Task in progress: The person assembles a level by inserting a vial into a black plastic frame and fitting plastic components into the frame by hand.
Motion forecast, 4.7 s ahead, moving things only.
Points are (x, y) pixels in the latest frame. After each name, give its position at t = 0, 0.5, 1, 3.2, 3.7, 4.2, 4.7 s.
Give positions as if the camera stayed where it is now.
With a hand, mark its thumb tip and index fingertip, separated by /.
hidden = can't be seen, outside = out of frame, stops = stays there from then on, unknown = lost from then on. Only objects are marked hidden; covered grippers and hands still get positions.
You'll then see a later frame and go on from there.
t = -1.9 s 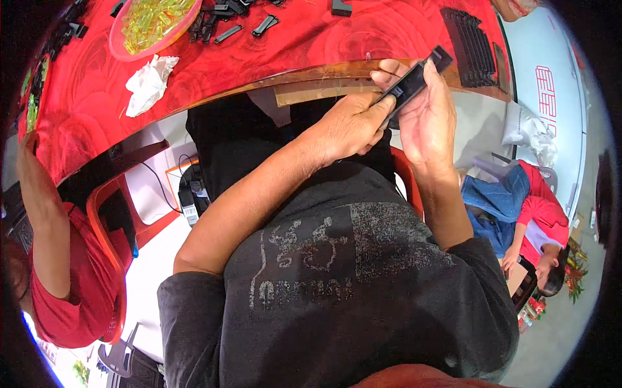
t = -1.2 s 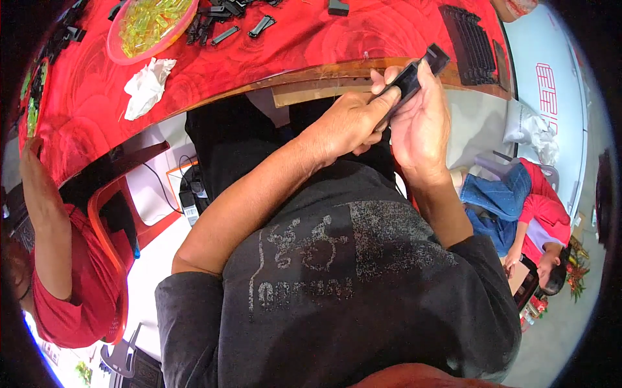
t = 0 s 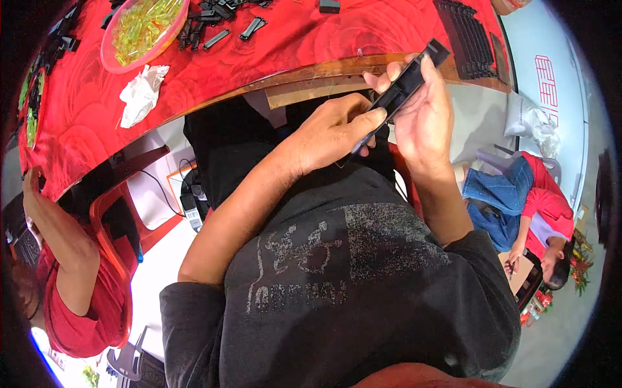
black plastic level frame: (392, 101) (389, 95) (383, 105) (380, 104) (375, 102) (369, 107) (368, 106)
left hand: (383, 110)/(373, 128) (377, 108)/(369, 126) (367, 112)/(355, 108) (364, 107)/(361, 102) (361, 114)/(368, 103) (360, 116)/(362, 106) (362, 116)/(360, 107)
right hand: (430, 62)/(408, 63) (435, 58)/(412, 57) (408, 95)/(396, 76) (405, 101)/(400, 91) (400, 108)/(415, 101) (389, 113)/(399, 110) (387, 113)/(395, 107)

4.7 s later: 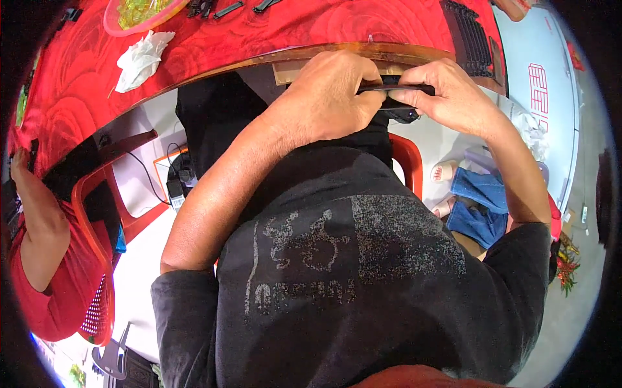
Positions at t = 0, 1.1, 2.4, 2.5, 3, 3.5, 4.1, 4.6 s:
black plastic level frame: (377, 88) (368, 88) (397, 67) (399, 65) (404, 66) (404, 72) (399, 80) (400, 80)
left hand: (372, 96)/(369, 88) (371, 97)/(359, 87) (380, 81)/(373, 85) (382, 80)/(373, 85) (393, 93)/(382, 70) (379, 91)/(409, 47) (385, 94)/(399, 55) (389, 87)/(404, 49)
right hand: (396, 96)/(401, 93) (392, 94)/(396, 89) (448, 44)/(408, 19) (449, 42)/(409, 17) (451, 37)/(412, 13) (437, 28)/(403, 18) (425, 29)/(394, 21) (427, 27)/(397, 19)

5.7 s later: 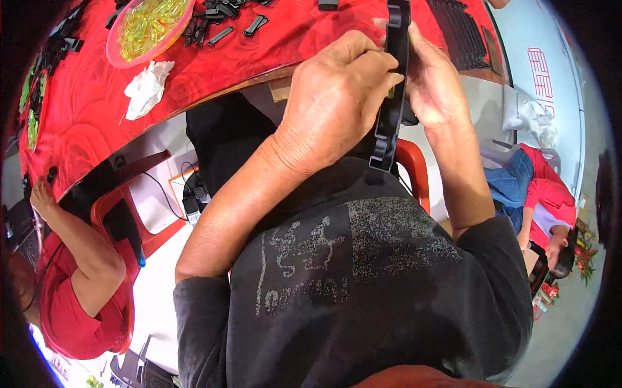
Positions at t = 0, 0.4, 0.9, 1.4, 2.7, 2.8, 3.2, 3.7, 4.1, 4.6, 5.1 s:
black plastic level frame: (394, 85) (396, 88) (399, 84) (401, 77) (398, 94) (398, 92) (402, 89) (386, 85) (379, 87) (372, 112) (369, 119)
yellow-green level vial: (391, 91) (393, 86) (399, 82) hidden (394, 93) (394, 91) (399, 86) (382, 82) (373, 83) (366, 110) (365, 118)
left hand: (388, 77)/(390, 64) (387, 68)/(395, 57) (398, 116)/(395, 77) (396, 140)/(393, 78) (392, 145)/(387, 109) (395, 144)/(390, 108) (405, 124)/(381, 74) (384, 96)/(384, 88) (370, 96)/(370, 102) (359, 123)/(367, 127) (361, 137)/(370, 132)
right hand: (416, 26)/(385, 21) (411, 27)/(380, 25) (414, 29)/(383, 31) (424, 30)/(388, 30) (426, 46)/(396, 48) (430, 45)/(398, 46) (440, 39)/(409, 37) (420, 39)/(386, 36) (418, 43)/(382, 42) (411, 65)/(377, 70) (414, 69)/(380, 70)

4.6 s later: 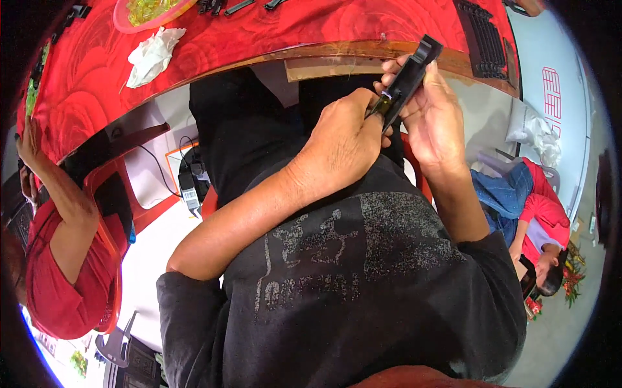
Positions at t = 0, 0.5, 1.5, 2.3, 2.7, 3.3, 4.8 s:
yellow-green level vial: (384, 102) (383, 109) (380, 114) (375, 105) (376, 105) hidden (389, 111)
left hand: (376, 114)/(383, 119) (376, 129)/(385, 125) (380, 125)/(375, 131) (377, 117)/(366, 123) (379, 113)/(372, 115) (378, 106)/(367, 111) (378, 159)/(385, 118)
right hand: (436, 63)/(401, 62) (439, 67)/(403, 63) (440, 70)/(399, 65) (426, 65)/(388, 65) (429, 64)/(389, 64) (422, 65)/(388, 63) (427, 74)/(396, 72)

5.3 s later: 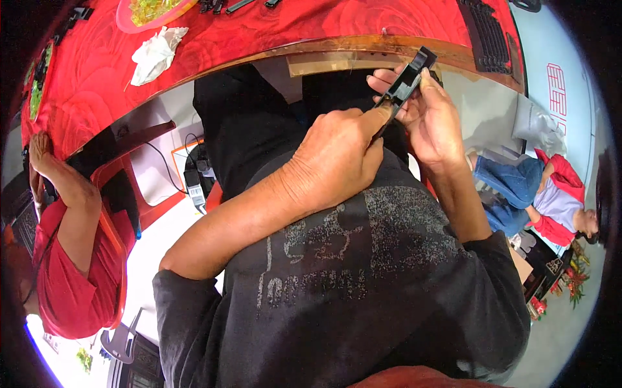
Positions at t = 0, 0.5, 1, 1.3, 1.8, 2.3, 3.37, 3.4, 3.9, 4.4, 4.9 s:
black plastic level frame: (390, 107) (386, 112) (386, 115) (393, 112) (396, 97) (389, 99) (378, 97) (378, 97) (383, 94) (385, 98) (385, 101)
yellow-green level vial: (387, 104) (384, 109) (384, 113) (389, 111) (394, 94) (386, 97) (370, 97) (370, 97) (381, 91) (386, 93) (384, 96)
left hand: (376, 144)/(385, 112) (371, 153)/(374, 127) (371, 154)/(374, 134) (378, 156)/(381, 125) (376, 134)/(375, 98) (369, 109)/(365, 109) (362, 106)/(358, 111) (362, 107)/(358, 110) (366, 105)/(357, 97) (376, 109)/(370, 100) (376, 106)/(370, 105)
right hand: (427, 68)/(396, 70) (425, 75)/(394, 74) (424, 78)/(394, 77) (435, 78)/(403, 76) (445, 76)/(417, 63) (439, 76)/(411, 73) (421, 70)/(397, 70) (421, 70)/(397, 70) (429, 67)/(402, 66) (429, 66)/(403, 68) (424, 67)/(400, 68)

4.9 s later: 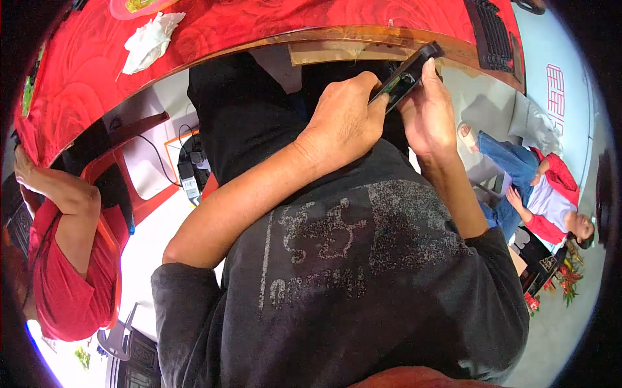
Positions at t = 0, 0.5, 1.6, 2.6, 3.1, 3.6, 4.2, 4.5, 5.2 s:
black plastic level frame: (391, 93) (391, 93) (398, 83) (398, 81) (402, 79) (399, 82) (402, 80) (398, 78) (396, 81)
yellow-green level vial: (391, 88) (391, 88) hidden (400, 74) (402, 73) (401, 77) (403, 75) (400, 71) hidden
left hand: (382, 98)/(375, 97) (384, 98)/(374, 102) (385, 93)/(396, 71) (349, 21)/(342, 9) (376, 118)/(392, 89) (379, 123)/(392, 89) (377, 125)/(395, 83) (376, 127)/(395, 76) (376, 125)/(395, 74)
right hand: (432, 62)/(407, 61) (431, 62)/(407, 59) (434, 54)/(408, 57) (444, 53)/(419, 54) (445, 55)/(420, 54) (442, 56)/(414, 60) (442, 51)/(412, 58) (434, 48)/(406, 56) (429, 49)/(402, 59)

